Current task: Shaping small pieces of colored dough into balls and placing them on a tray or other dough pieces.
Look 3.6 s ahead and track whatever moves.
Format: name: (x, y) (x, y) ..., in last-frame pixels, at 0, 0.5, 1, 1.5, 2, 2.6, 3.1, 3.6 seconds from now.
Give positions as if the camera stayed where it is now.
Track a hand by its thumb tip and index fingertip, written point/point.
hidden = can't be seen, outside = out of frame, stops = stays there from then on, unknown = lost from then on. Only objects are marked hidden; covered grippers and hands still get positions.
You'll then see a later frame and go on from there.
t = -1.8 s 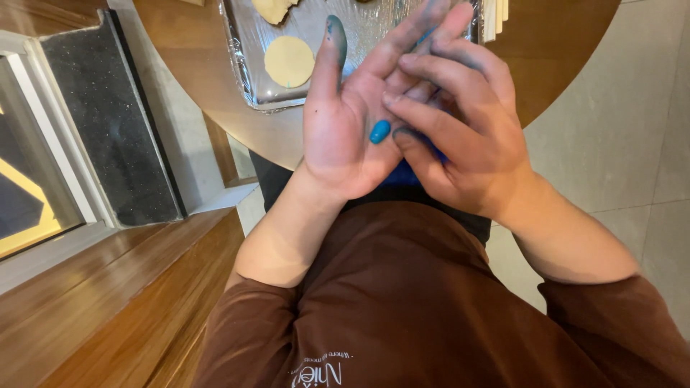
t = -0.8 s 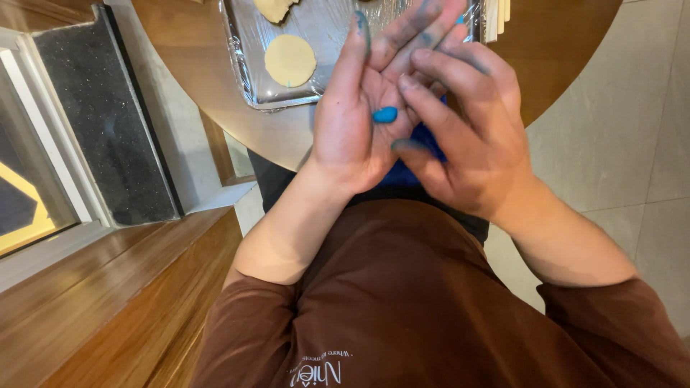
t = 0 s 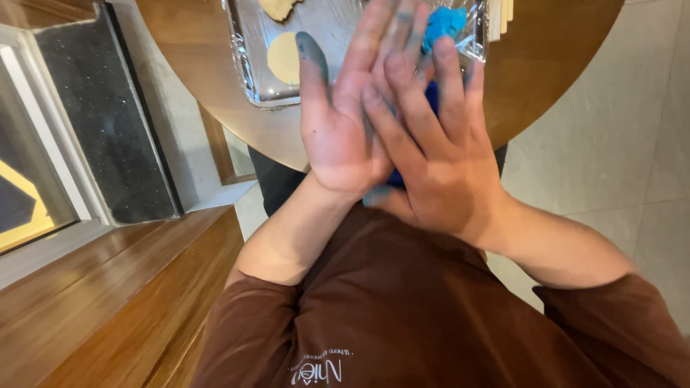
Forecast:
small blue dough piece: (385, 118) (382, 122) (392, 128) (390, 113) (389, 122) (390, 129) (380, 132) (353, 57)
left hand: (295, 44)/outside (316, 34)/outside (333, 29)/(432, 1) (320, 29)/outside (298, 27)/outside (315, 29)/outside (315, 37)/(409, 11) (243, 122)/(248, 105)
right hand: (362, 212)/(368, 100) (404, 203)/(407, 95) (412, 125)/(404, 110) (383, 204)/(375, 113) (378, 213)/(367, 120) (414, 130)/(404, 103) (385, 136)/(382, 118) (357, 59)/(363, 41)

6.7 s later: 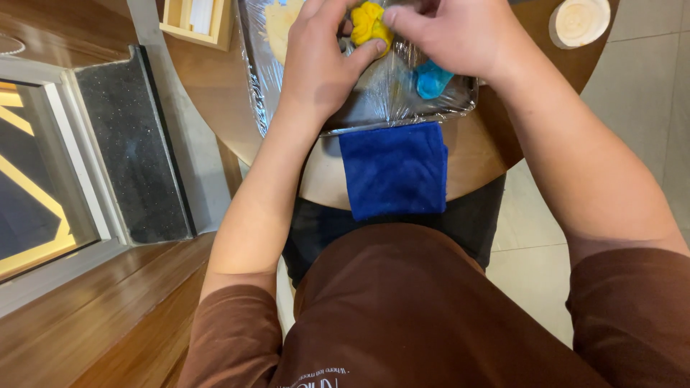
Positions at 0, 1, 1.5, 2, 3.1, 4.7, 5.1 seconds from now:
small yellow dough piece: hidden hidden hidden (416, 12) (380, 27) (314, 61) (333, 75)
left hand: (380, 45)/(365, 6) (381, 42)/(368, 9) (382, 40)/(367, 12) (392, 26)/(376, 19) (377, 30)/(383, 14) (310, 67)/(307, 48) (329, 82)/(321, 45)
right hand: (392, 13)/(400, 11) (396, 13)/(421, 23) unknown

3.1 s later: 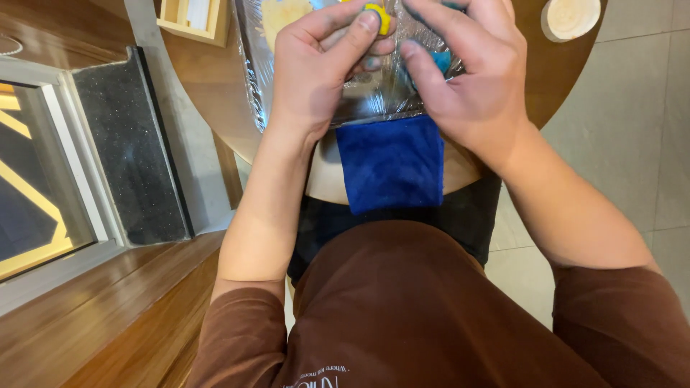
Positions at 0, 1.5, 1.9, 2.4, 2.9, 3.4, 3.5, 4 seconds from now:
small yellow dough piece: (377, 18) (313, 54) (331, 67) (352, 77) (395, 92) hidden hidden hidden
left hand: (374, 21)/(380, 6) (309, 60)/(305, 41) (328, 74)/(320, 38) (356, 86)/(351, 46) (366, 100)/(381, 67) (390, 173)/(392, 152) (367, 174)/(379, 160) (236, 123)/(330, 48)

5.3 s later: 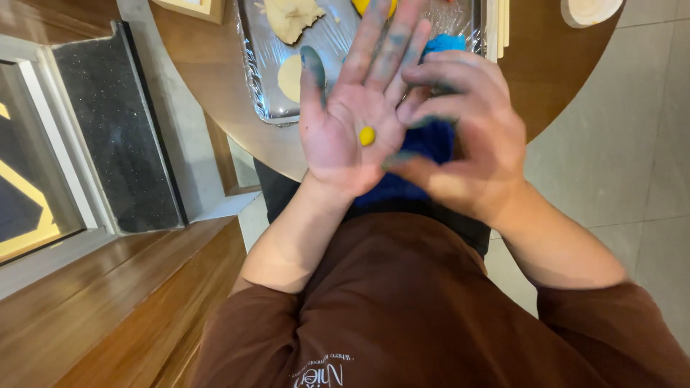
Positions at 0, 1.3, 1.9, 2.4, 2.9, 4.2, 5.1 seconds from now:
small yellow dough piece: (367, 136) hidden (394, 134) (382, 143) (387, 140) (380, 136) (384, 133)
left hand: (307, 52)/(386, 3) (335, 71)/(425, 35) (346, 50)/(440, 18) (330, 35)/(450, 33) (369, 45)/(451, 30) (316, 55)/(409, 12) (314, 48)/(411, 19)
right hand: (394, 169)/(408, 113) (361, 216)/(327, 69) (416, 219)/(405, 112) (413, 228)/(385, 147) (423, 231)/(404, 134) (401, 232)/(398, 108) (394, 226)/(367, 137)

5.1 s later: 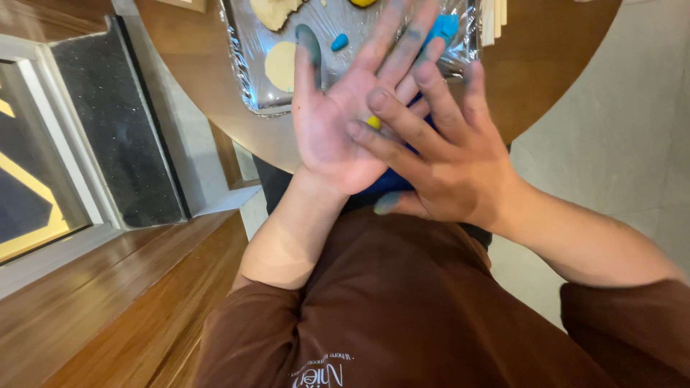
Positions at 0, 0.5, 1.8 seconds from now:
small yellow dough piece: (373, 123) (370, 125) (361, 105)
left hand: (297, 36)/(400, 1) (281, 38)/outside (238, 116)/(290, 85)
right hand: (385, 220)/(356, 127) (384, 219)/(356, 131) (355, 114)/(357, 69)

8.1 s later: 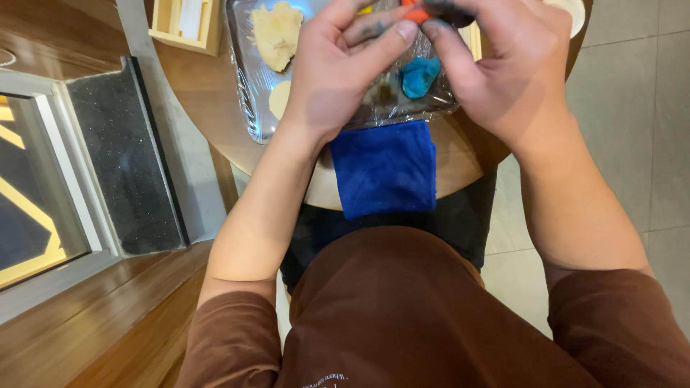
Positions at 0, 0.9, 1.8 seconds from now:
small orange dough piece: (416, 15) (346, 84) (370, 108)
left hand: (410, 32)/outside (338, 85)/(346, 68) (355, 101)/(370, 111)
right hand: (431, 17)/(437, 1) outside (369, 113)/(365, 90)

